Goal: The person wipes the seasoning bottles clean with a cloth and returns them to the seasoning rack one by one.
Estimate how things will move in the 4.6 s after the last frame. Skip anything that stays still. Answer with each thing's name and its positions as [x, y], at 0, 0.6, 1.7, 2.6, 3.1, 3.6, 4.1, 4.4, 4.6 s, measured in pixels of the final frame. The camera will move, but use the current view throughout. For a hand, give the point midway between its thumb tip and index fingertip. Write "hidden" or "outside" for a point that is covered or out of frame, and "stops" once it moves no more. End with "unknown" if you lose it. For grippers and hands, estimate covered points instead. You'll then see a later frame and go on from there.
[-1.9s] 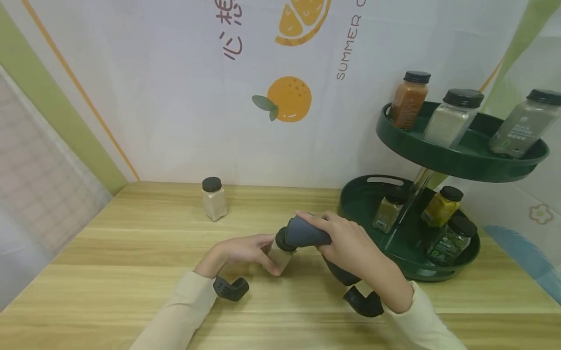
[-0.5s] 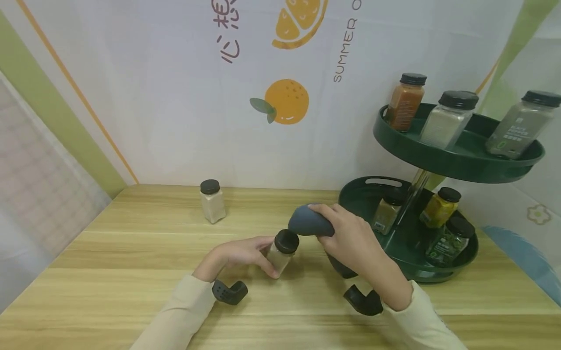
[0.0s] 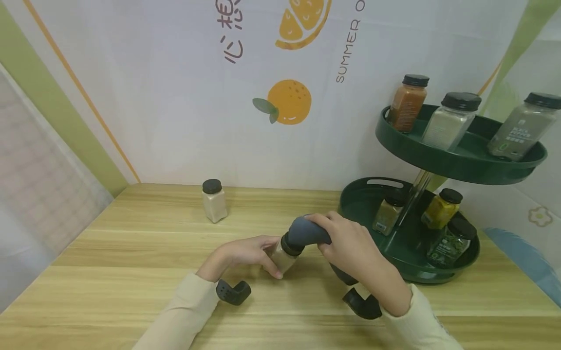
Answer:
black-capped glass bottle of tan seasoning: [284, 255] [283, 257] [282, 259] [278, 248] [275, 247] [270, 246] [275, 243] [265, 244] [268, 247]
folded dark blue cloth: [309, 233] [306, 235] [297, 238] [314, 233] [302, 234] [293, 248] [314, 235] [288, 248] [292, 249]
left hand: [284, 265] [285, 263] [286, 262] [281, 258] [279, 253] [282, 260] [278, 248] [284, 260] [283, 262]
right hand: [309, 232] [305, 231] [298, 234] [313, 234] [301, 234] [293, 246] [316, 235] [289, 244] [292, 247]

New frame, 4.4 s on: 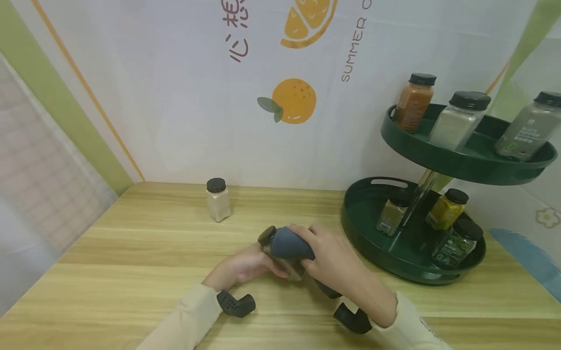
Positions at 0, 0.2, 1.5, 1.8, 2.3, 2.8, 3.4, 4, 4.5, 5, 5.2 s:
black-capped glass bottle of tan seasoning: [269, 243] [272, 246] [277, 237] [277, 237] [279, 243] [279, 241] [279, 247] [283, 262] [279, 240] [293, 259] [281, 238]
folded dark blue cloth: [293, 247] [296, 248] [298, 252] [309, 260] [304, 231] [305, 251] [311, 238] [293, 248] [303, 267] [299, 240] [299, 251]
left hand: [288, 260] [287, 261] [277, 246] [275, 237] [282, 245] [280, 243] [281, 252] [281, 249] [277, 236] [275, 249] [280, 242]
right hand: [293, 243] [296, 246] [297, 251] [314, 256] [303, 229] [306, 249] [311, 237] [282, 241] [304, 262] [300, 240] [302, 252]

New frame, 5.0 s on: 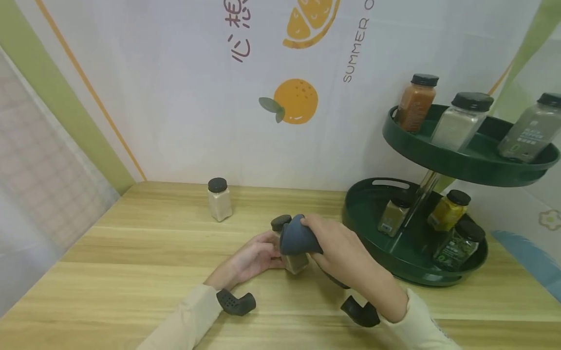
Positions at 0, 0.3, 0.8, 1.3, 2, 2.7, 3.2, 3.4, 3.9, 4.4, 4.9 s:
black-capped glass bottle of tan seasoning: [294, 260] [282, 238] [278, 246] [283, 267] [276, 242] [271, 238] [278, 238] stops
folded dark blue cloth: [300, 240] [300, 252] [308, 280] [297, 248] [303, 274] [295, 243] [302, 267] [309, 263] [301, 244] [303, 272] [304, 239]
left hand: [276, 250] [281, 243] [277, 238] [277, 259] [271, 239] [273, 241] [273, 232] [274, 233] stops
right hand: [302, 240] [303, 252] [313, 268] [296, 248] [305, 269] [294, 244] [306, 263] [311, 257] [301, 248] [306, 266] [303, 240]

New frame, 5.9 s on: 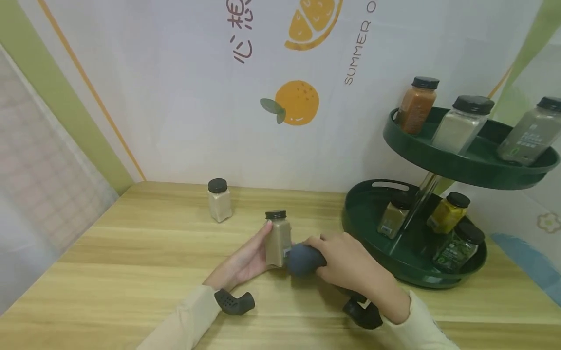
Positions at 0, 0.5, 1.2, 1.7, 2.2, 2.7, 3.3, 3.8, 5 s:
black-capped glass bottle of tan seasoning: [279, 239] [274, 240] [278, 241] [279, 239] [276, 228] [275, 230] [276, 235] [272, 231] [273, 231]
folded dark blue cloth: [305, 260] [297, 247] [301, 241] [299, 262] [300, 254] [293, 250] [303, 256] [295, 251] [296, 254]
right hand: [306, 258] [297, 249] [300, 245] [300, 261] [299, 253] [293, 252] [303, 255] [295, 253] [298, 257]

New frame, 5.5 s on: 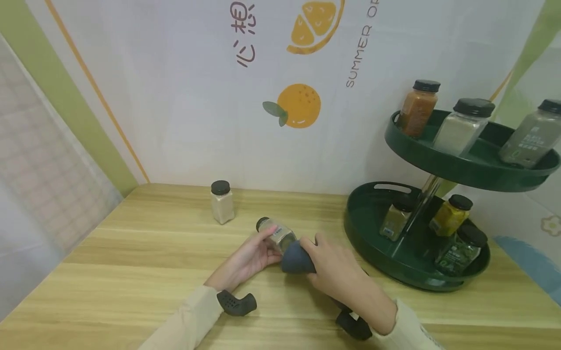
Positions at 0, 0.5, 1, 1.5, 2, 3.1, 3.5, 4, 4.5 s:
folded dark blue cloth: [298, 261] [295, 271] [298, 255] [301, 250] [300, 251] [298, 248] [313, 248] [301, 241] [309, 251]
right hand: [302, 263] [298, 270] [302, 254] [301, 250] [302, 251] [300, 250] [317, 248] [301, 243] [311, 252]

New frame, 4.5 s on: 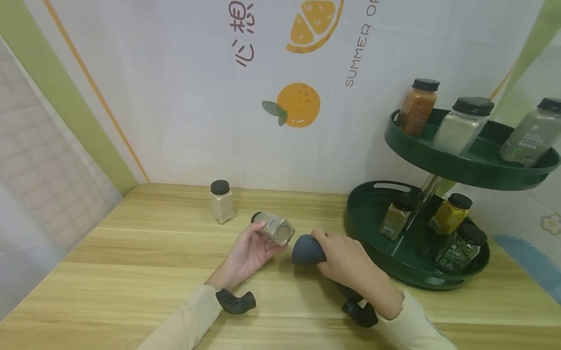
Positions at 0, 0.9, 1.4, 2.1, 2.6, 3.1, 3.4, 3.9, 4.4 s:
black-capped glass bottle of tan seasoning: [273, 228] [277, 230] [278, 231] [269, 235] [267, 230] [265, 229] [270, 224] [308, 229] [345, 204]
folded dark blue cloth: [309, 251] [301, 245] [311, 252] [301, 249] [302, 260] [310, 251] [323, 265] [335, 267] [335, 267]
left hand: [266, 223] [278, 230] [271, 227] [263, 229] [259, 225] [257, 217] [262, 216] [299, 220] [337, 200]
right hand: [311, 252] [307, 248] [316, 255] [301, 252] [305, 261] [309, 246] [317, 236] [342, 233] [358, 250]

